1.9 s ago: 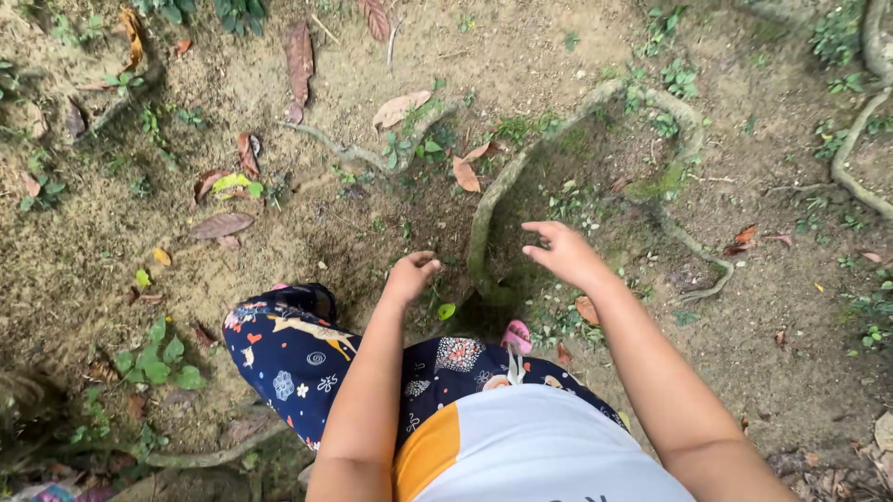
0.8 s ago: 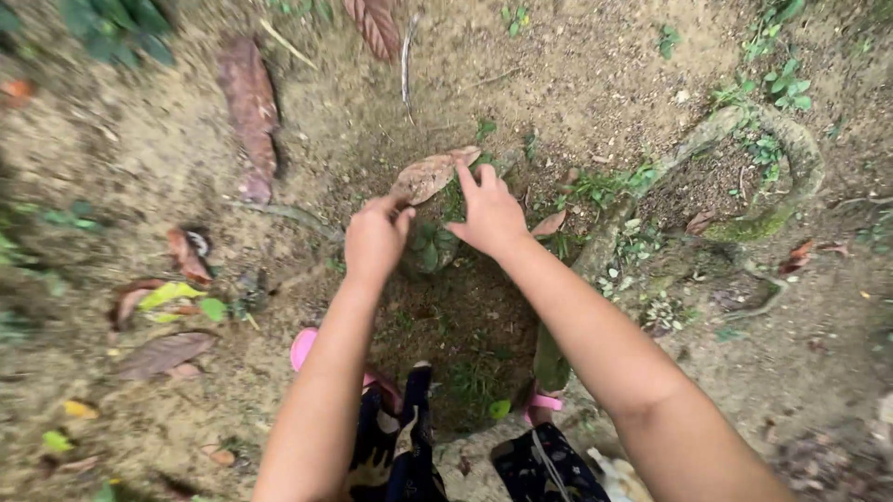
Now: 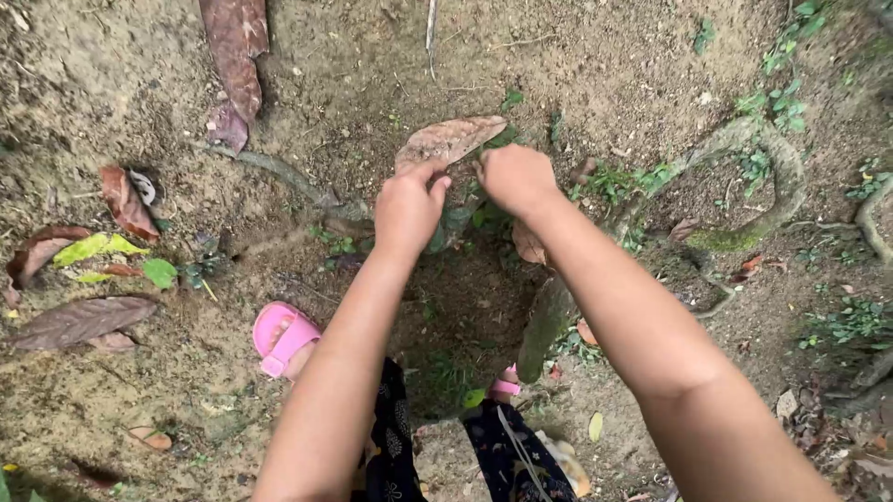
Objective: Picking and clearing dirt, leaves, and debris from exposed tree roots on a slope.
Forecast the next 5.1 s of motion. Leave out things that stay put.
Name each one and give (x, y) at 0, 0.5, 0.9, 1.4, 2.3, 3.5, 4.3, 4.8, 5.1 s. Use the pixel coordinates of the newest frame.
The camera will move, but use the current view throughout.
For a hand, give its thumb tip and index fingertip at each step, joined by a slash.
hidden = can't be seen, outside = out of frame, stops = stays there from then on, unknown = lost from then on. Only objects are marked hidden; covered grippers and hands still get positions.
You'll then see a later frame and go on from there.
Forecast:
small broad-leaved weed: (449, 227) (449, 227) (449, 227) (457, 218) (435, 206) hidden hidden hidden hidden
bright green leafy sprig: (486, 216) (486, 216) (486, 216) (473, 221) (457, 227) (467, 251) (554, 315) hidden hidden
left hand: (451, 181)/(444, 166) (463, 193)/(463, 190) (494, 275)/(505, 263) (435, 226)/(441, 201) (425, 222)/(420, 224) (444, 310)/(439, 304) (438, 339)/(434, 332) (526, 418)/(495, 392) (536, 399)/(523, 352)
right hand: (481, 166)/(494, 176) (512, 178)/(522, 189) (479, 177)/(478, 154) (491, 214)/(492, 211) (464, 218)/(454, 221) (474, 250)/(471, 251) (513, 300)/(505, 293) (651, 290)/(641, 240) (689, 309)/(669, 269)

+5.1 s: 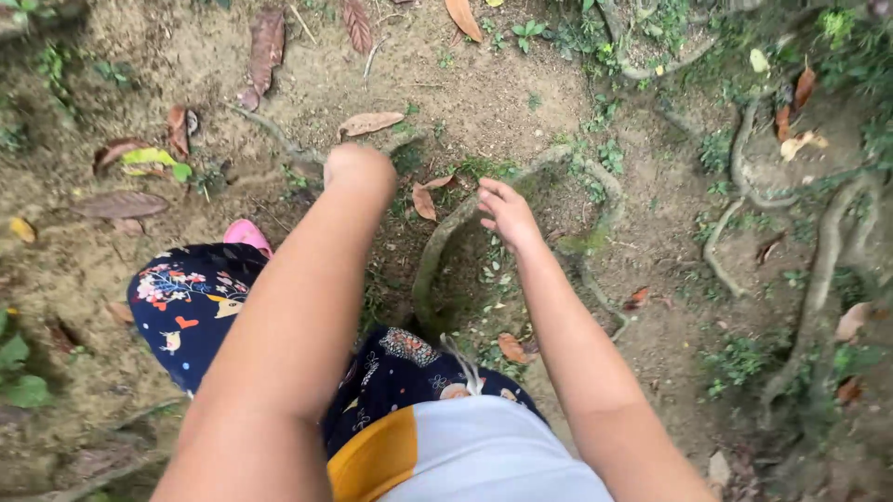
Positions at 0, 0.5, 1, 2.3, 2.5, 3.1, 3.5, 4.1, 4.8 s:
narrow tan dry leaf: (438, 183) (438, 183) (445, 188) (376, 281) stops
left hand: (375, 196)/(374, 178) (405, 193)/(396, 188) (406, 236)/(404, 233) (389, 220)/(391, 215) (390, 224)/(391, 218) (402, 221)/(404, 215) (398, 225)/(400, 219) (394, 229)/(395, 224) (386, 232)/(383, 225)
right hand: (482, 193)/(480, 182) (457, 233)/(456, 225) (446, 215)/(450, 204) (465, 215)/(471, 224) (452, 219)/(457, 234) (443, 200)/(465, 203) (452, 215)/(457, 221) (420, 184)/(436, 179) (419, 239)/(424, 229)

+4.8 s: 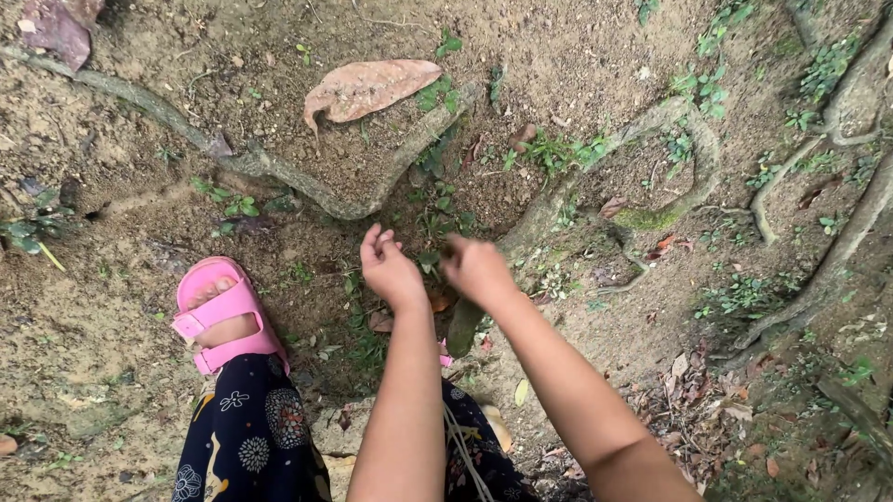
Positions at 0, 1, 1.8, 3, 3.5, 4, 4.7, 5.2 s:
grassy green weed tuft: (553, 152) (553, 152) (553, 152) (531, 160) (499, 223) hidden hidden hidden
left hand: (387, 239)/(380, 225) (389, 244)/(383, 227) (398, 236)/(394, 221) (465, 206)/(463, 191) (461, 209)/(459, 195) (450, 213)/(448, 198) (464, 215)/(463, 202) (467, 214)/(466, 200)
right hand: (445, 257)/(447, 235) (451, 259)/(454, 251) (454, 214)/(451, 229) (543, 157)/(545, 168) (510, 219)/(510, 225) (510, 148)/(511, 172) (557, 171)/(569, 170) (533, 204)/(534, 208)

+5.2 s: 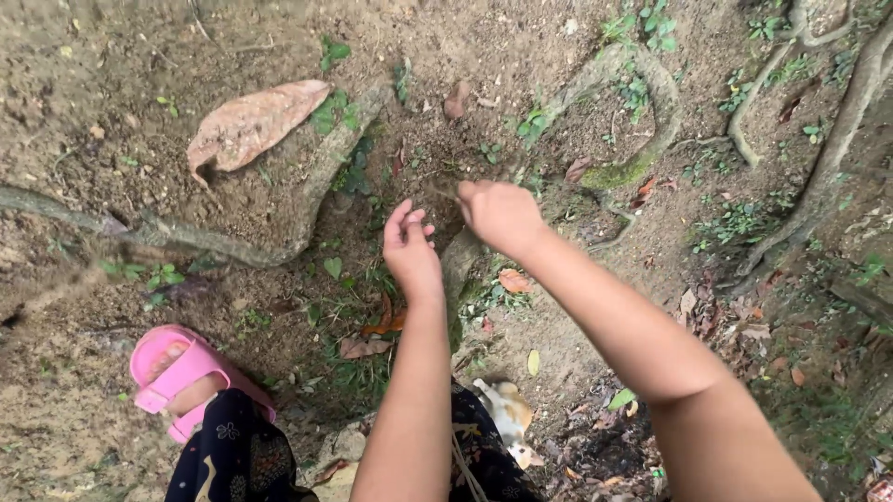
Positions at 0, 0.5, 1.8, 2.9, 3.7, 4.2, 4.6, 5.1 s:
left hand: (414, 217)/(410, 202) (386, 226)/(382, 212) (466, 380)/(435, 342) (524, 391)/(509, 363) outside/(717, 485) (423, 443)/(424, 390) (444, 407)/(446, 369) (650, 338)/(644, 307)
right hand: (477, 193)/(482, 195) (527, 96)/(552, 111) (688, 323)/(674, 307) (704, 369)/(694, 364) (605, 326)/(577, 304) (733, 427)/(711, 402) (792, 475)/(786, 460) (837, 350)/(823, 338)

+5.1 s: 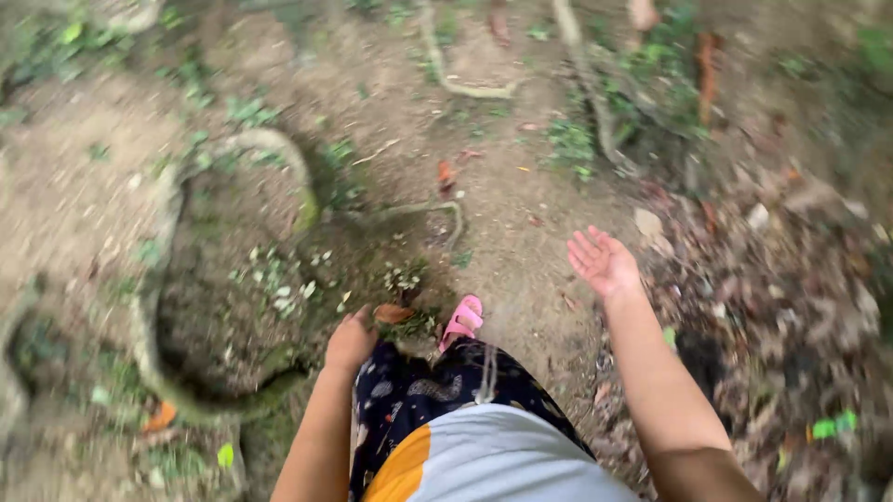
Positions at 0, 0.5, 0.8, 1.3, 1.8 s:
left hand: (378, 328)/(368, 303) (351, 341)/(334, 325) (343, 316)/(329, 305) (385, 230)/(383, 229) (389, 196)/(388, 198)
right hand: (602, 233)/(588, 228) (441, 209)/(430, 214) (370, 219)/(369, 225) (388, 198)/(386, 200) (372, 157)/(365, 148)

